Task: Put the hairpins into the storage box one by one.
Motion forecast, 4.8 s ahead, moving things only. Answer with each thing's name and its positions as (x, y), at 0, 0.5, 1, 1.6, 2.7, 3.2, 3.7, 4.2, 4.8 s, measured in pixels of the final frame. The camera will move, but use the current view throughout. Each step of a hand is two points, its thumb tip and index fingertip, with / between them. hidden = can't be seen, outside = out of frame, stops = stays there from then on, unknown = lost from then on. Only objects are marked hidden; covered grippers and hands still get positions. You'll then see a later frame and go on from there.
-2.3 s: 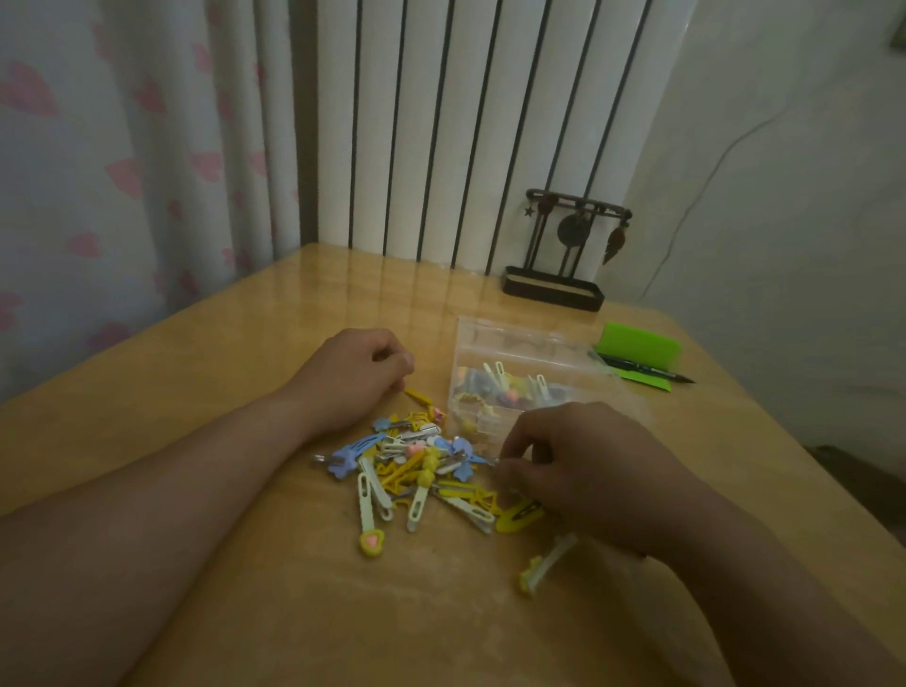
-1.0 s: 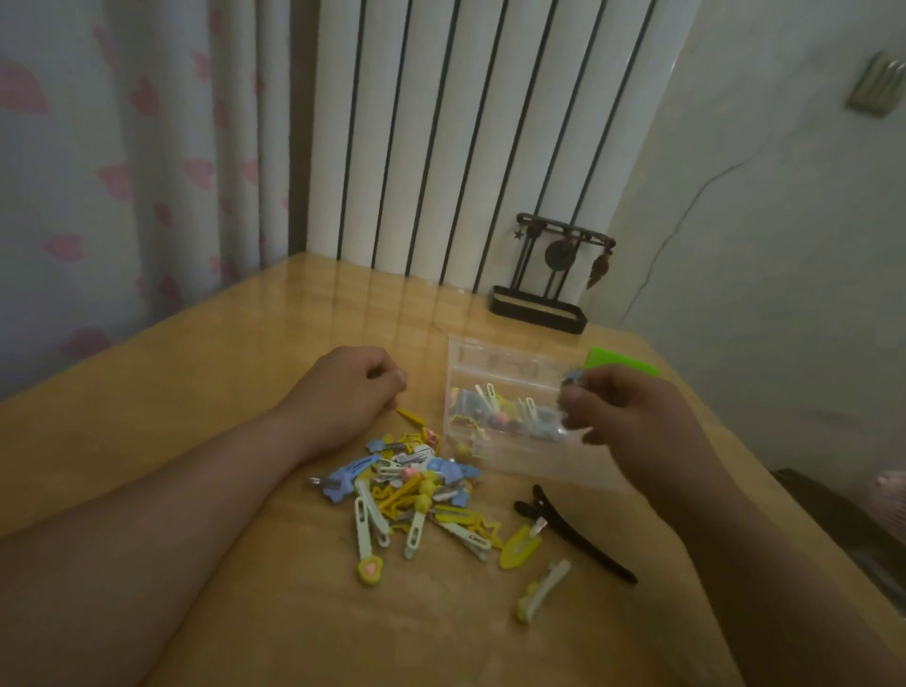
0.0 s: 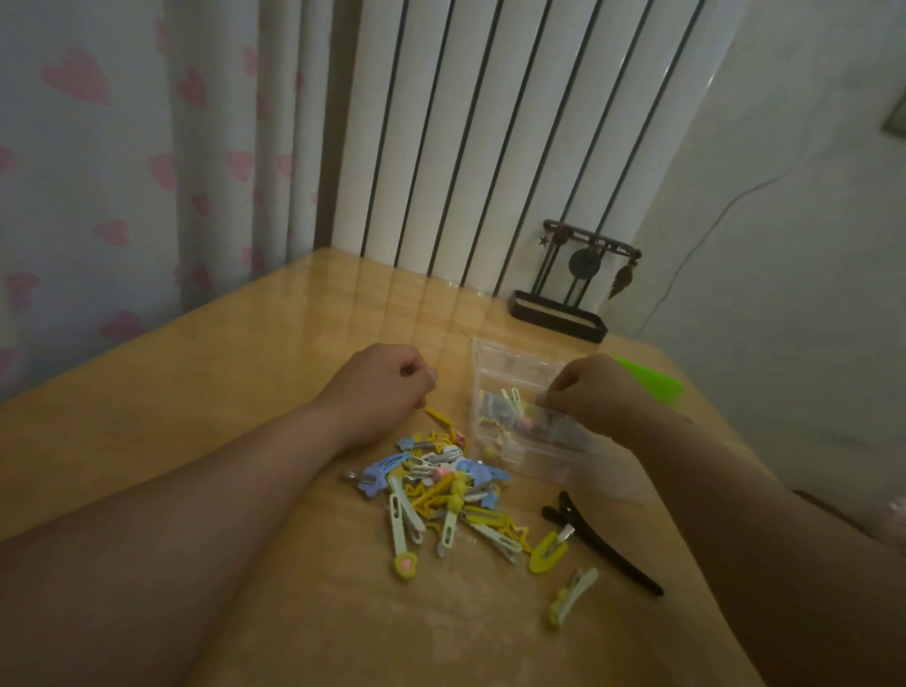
pale green hairpin with yellow bow: (452, 516) (452, 516) (452, 516) (448, 526) (601, 376) (572, 403) (562, 416) (560, 422) hidden
left hand: (432, 372)/(429, 392) (431, 372)/(431, 393) (435, 352)/(433, 396) (432, 371)/(431, 398) (433, 369)/(434, 397) (434, 365)/(435, 393) (433, 367)/(434, 393) stops
right hand: (536, 399)/(553, 404) (562, 361)/(564, 376) (515, 433)/(519, 456) (457, 529)/(428, 510) (604, 372)/(603, 375) (571, 396)/(579, 411) (561, 406)/(574, 416) (584, 368)/(581, 388) (479, 489)/(464, 467)

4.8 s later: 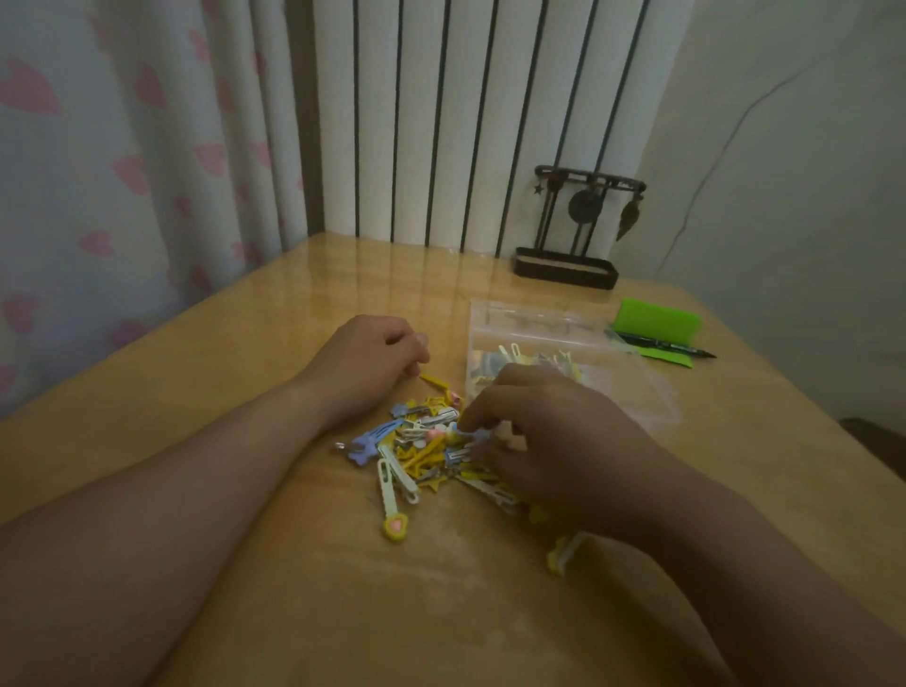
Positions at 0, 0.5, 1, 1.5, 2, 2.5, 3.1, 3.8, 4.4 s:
small blue decorated hair clip: (474, 455) (465, 454) (472, 424) (608, 312) (607, 345) (602, 377) hidden hidden hidden
blue bow hair clip: (483, 435) (483, 435) (483, 435) (483, 435) (483, 435) (483, 435) (483, 435) (491, 437) (493, 406)
right hand: (471, 444)/(454, 424) (480, 445)/(465, 442) (486, 417)/(468, 410) (611, 310)/(608, 317) (599, 340)/(616, 362) (601, 373)/(624, 359) (533, 369)/(532, 379) (480, 440)/(479, 420) (493, 400)/(494, 404)

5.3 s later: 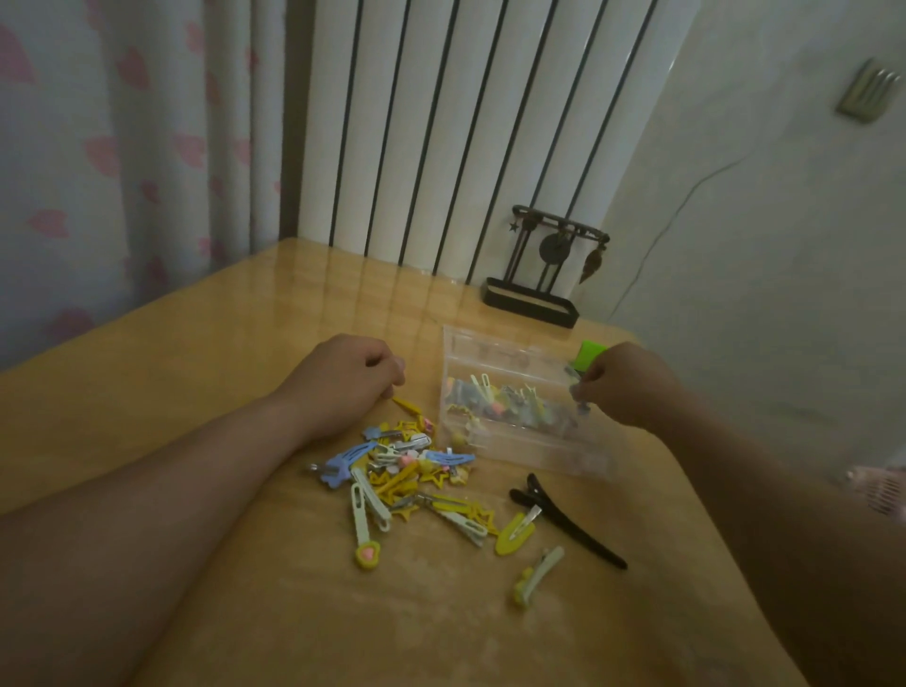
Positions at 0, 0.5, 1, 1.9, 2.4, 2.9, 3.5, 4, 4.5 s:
blue bow hair clip: (580, 397) (574, 414) hidden hidden hidden hidden hidden hidden hidden
yellow oval hair clip: (517, 533) (517, 533) (517, 533) (501, 532) (494, 457) (595, 364) (575, 393) (574, 402) hidden
right hand: (574, 393)/(586, 403) (581, 401)/(590, 400) (521, 426)/(516, 432) (511, 535)/(516, 518) (503, 461)/(512, 461) (595, 365)/(600, 384) (576, 404)/(594, 398) (578, 414)/(598, 399) (544, 356)/(553, 388)

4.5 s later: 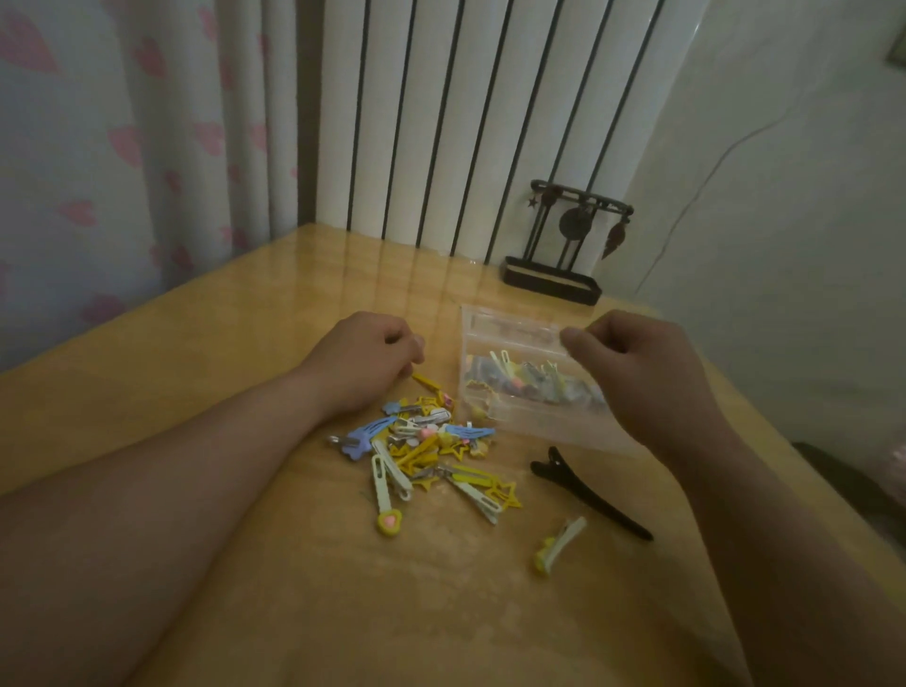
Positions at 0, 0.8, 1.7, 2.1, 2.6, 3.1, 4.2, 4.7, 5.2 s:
pale green hairpin with yellow ornament: (559, 544) (535, 542) (604, 349) (579, 365) (577, 381) hidden hidden hidden hidden
blue snap hair clip: (469, 432) (469, 432) (469, 432) (469, 432) (469, 432) (469, 432) (464, 434) (477, 389) (606, 331)
right hand: (565, 330)/(574, 362) (544, 554)/(528, 528) (603, 348)/(601, 350) (572, 367)/(581, 359) (574, 373)/(579, 371) (592, 341)/(589, 344) (464, 431)/(462, 431) (489, 395)/(492, 407) (609, 331)/(606, 343)

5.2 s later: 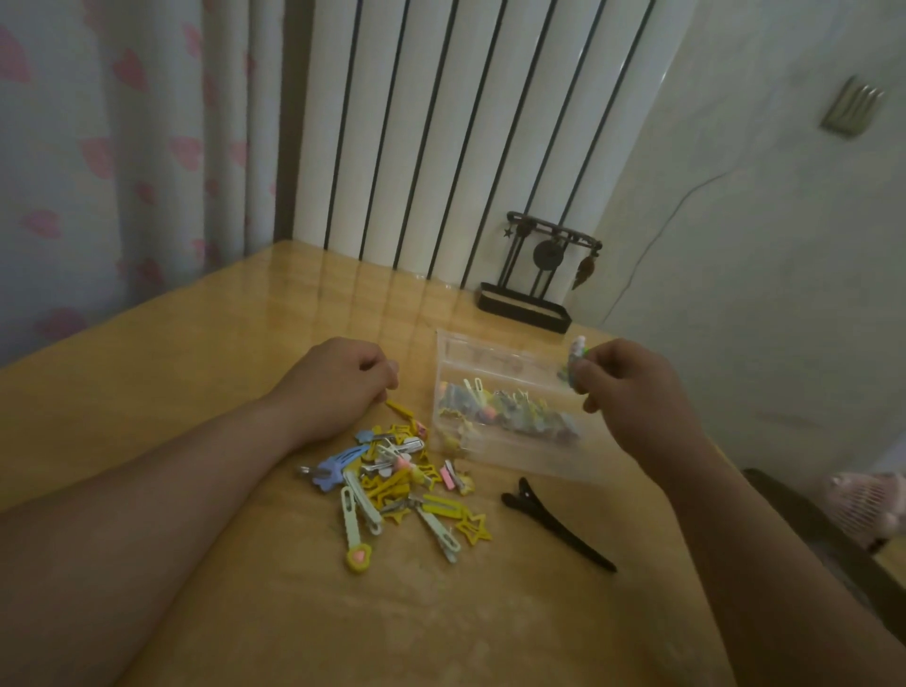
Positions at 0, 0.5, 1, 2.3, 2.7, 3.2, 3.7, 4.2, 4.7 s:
blue snap hair clip: (576, 361) (568, 394) (575, 412) (577, 426) stops
small metal hair clip: (454, 475) (454, 475) (454, 475) (450, 475) (469, 456) (481, 402) (454, 413) (451, 416) hidden
right hand: (579, 362)/(576, 373) (563, 406)/(576, 414) (576, 412)/(591, 407) (448, 466)/(436, 452) (472, 457)/(470, 454) (478, 381)/(483, 386) (452, 398)/(454, 402) (446, 402)/(450, 411) (460, 442)/(454, 449)

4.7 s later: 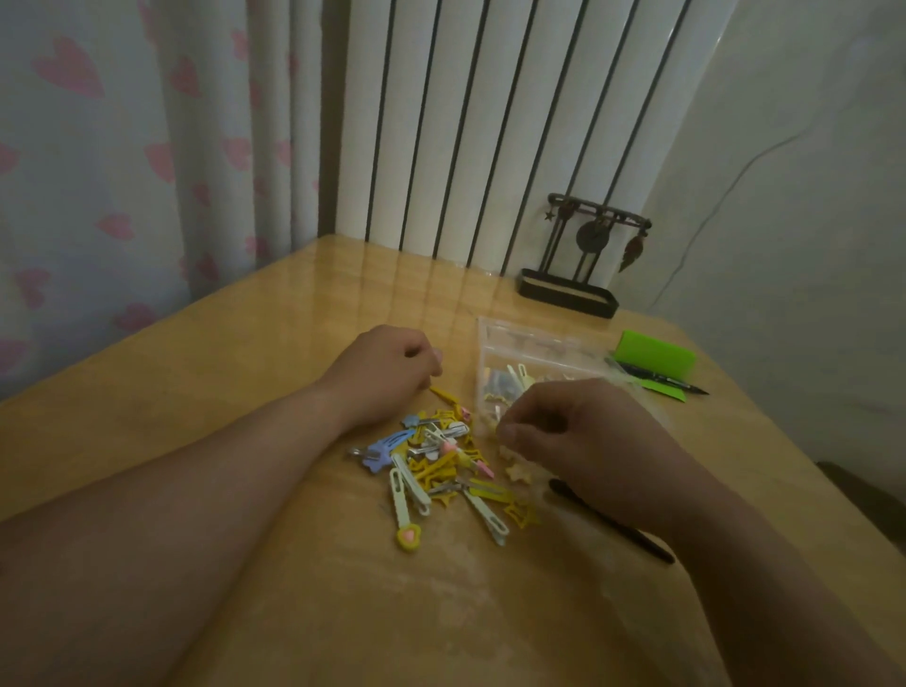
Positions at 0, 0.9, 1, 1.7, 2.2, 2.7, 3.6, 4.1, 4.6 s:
yellow bar hair clip: (487, 492) (490, 478) (495, 463) (506, 382) (494, 410) (496, 417) stops
yellow star hair clip: (520, 514) (520, 514) (520, 514) (520, 514) (520, 514) (520, 514) (520, 514) (512, 508) (534, 387)
right hand: (507, 427)/(501, 434) (505, 464)/(495, 470) (511, 460)/(502, 463) (521, 376)/(520, 393) (500, 398)/(521, 409) (518, 361)/(538, 387) (517, 497)/(504, 463) (514, 506)/(518, 496) (546, 377)/(543, 392)

